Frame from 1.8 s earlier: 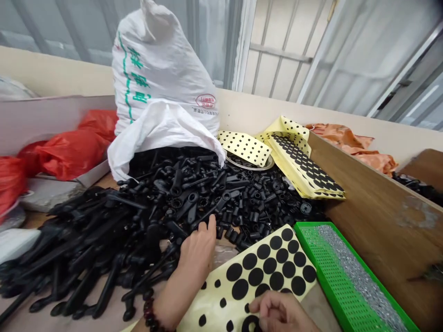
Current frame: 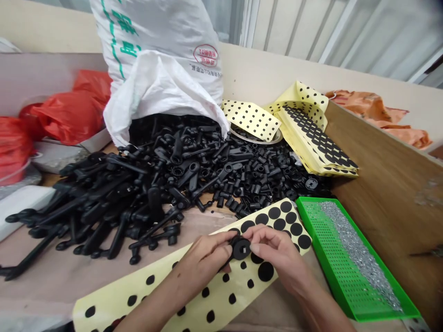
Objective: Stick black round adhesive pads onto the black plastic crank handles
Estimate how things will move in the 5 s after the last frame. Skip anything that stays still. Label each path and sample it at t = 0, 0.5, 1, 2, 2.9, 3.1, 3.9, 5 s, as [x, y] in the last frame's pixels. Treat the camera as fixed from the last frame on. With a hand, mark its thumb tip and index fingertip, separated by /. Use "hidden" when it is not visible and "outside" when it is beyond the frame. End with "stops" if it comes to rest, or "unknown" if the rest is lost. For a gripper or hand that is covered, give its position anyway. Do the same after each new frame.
left hand: [233, 245]/[242, 237] [233, 249]/[245, 242] [236, 251]/[244, 238] [228, 249]/[232, 236] unknown
right hand: [250, 246]/[255, 251] [250, 248]/[255, 253] [250, 249]/[254, 254] [245, 242]/[241, 247] [247, 257]/[241, 257] [245, 257]/[239, 259] [244, 263]/[240, 274] [244, 268]/[238, 274]

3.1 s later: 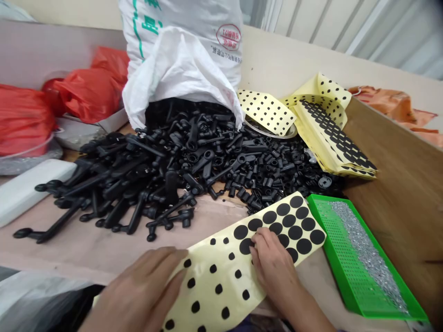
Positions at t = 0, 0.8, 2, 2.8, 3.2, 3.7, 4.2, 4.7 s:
black plastic crank handle: [171, 219] [171, 219] [171, 219] [206, 233] [201, 213] [226, 250] [227, 245] [227, 246]
black round adhesive pad: hidden [252, 250] [248, 249] [258, 238] [260, 236] [260, 234] [247, 234] [247, 240]
left hand: [185, 271]/[198, 256] [220, 271]/[236, 268] [228, 268]/[241, 258] [204, 231]/[211, 219] [211, 211]/[211, 198] [244, 241]/[238, 218] [236, 249]/[240, 225] [233, 248]/[243, 224]
right hand: [255, 246]/[249, 247] [254, 251]/[250, 260] [255, 256]/[248, 261] [268, 242]/[268, 252] [269, 239]/[271, 248] [269, 236]/[271, 243] [258, 237]/[262, 244] [258, 241]/[262, 246]

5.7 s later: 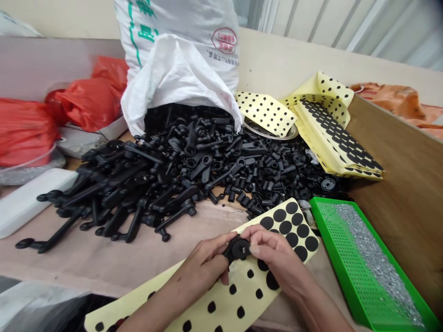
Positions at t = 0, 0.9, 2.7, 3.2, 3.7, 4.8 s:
yellow sheet of black round pads: [218, 278] [218, 278] [225, 274] [234, 278] [232, 279] [237, 270]
black round adhesive pad: hidden hidden [250, 236] [250, 236] [250, 236] [247, 255]
left hand: [228, 260]/[243, 232] [230, 250]/[240, 234] unknown
right hand: [250, 248]/[255, 255] [249, 250]/[253, 254] [247, 239]/[242, 240] [245, 242]/[243, 247] [246, 243]/[244, 245] [242, 259]/[239, 270]

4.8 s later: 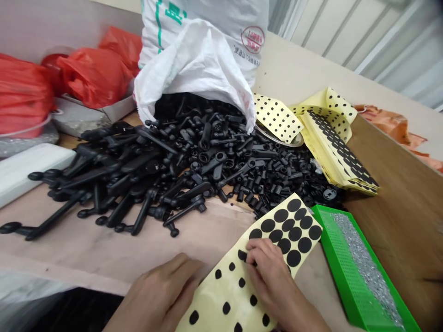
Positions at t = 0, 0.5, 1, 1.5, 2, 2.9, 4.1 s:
black plastic crank handle: [184, 212] [184, 212] [202, 211] [218, 225] [224, 240] [227, 254] [225, 249]
black round adhesive pad: [252, 255] [247, 250] [244, 253] [248, 244] [243, 245] [238, 247] [235, 242]
left hand: [198, 276]/[203, 285] [197, 256]/[206, 252] [199, 219]/[208, 206] [211, 230]/[225, 219] [227, 248]/[239, 233] [237, 247]/[248, 244] [239, 246]/[241, 241]
right hand: [253, 259]/[250, 270] [253, 257]/[245, 265] [257, 253]/[259, 261] [265, 245]/[266, 252] [261, 245]/[263, 252] [255, 245]/[256, 253] [248, 246]/[253, 253]

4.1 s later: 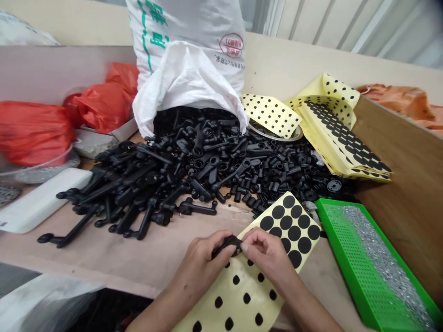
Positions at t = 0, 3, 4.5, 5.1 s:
black plastic crank handle: [198, 208] [198, 208] [215, 233] [232, 252]
black round adhesive pad: hidden [257, 249] [255, 238] [250, 249]
left hand: [233, 245]/[236, 241] [197, 247]/[206, 242] [220, 240]/[210, 244] [236, 262]/[245, 246]
right hand: [242, 245]/[247, 252] [266, 259]/[255, 258] [263, 239]/[264, 243] [260, 249]/[264, 255]

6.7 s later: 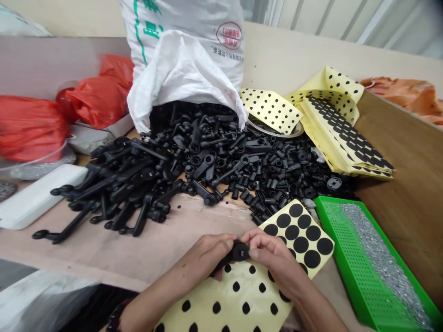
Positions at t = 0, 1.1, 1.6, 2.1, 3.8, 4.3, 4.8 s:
yellow sheet of black round pads: [246, 275] [246, 275] [246, 275] [246, 275] [236, 261] [224, 284] [224, 284]
black plastic crank handle: [223, 260] [223, 261] [223, 256] [217, 252] hidden hidden hidden
left hand: [236, 238]/[245, 253] [235, 242]/[242, 258] [237, 251]/[243, 255] [229, 249]/[237, 241] [233, 266]/[234, 257] [232, 264]/[243, 249] [229, 262]/[241, 253]
right hand: [249, 251]/[253, 259] [247, 250]/[251, 258] [245, 253]/[250, 259] [250, 242]/[242, 247] [249, 250]/[249, 240] [252, 243]/[248, 243] [250, 243]/[249, 254]

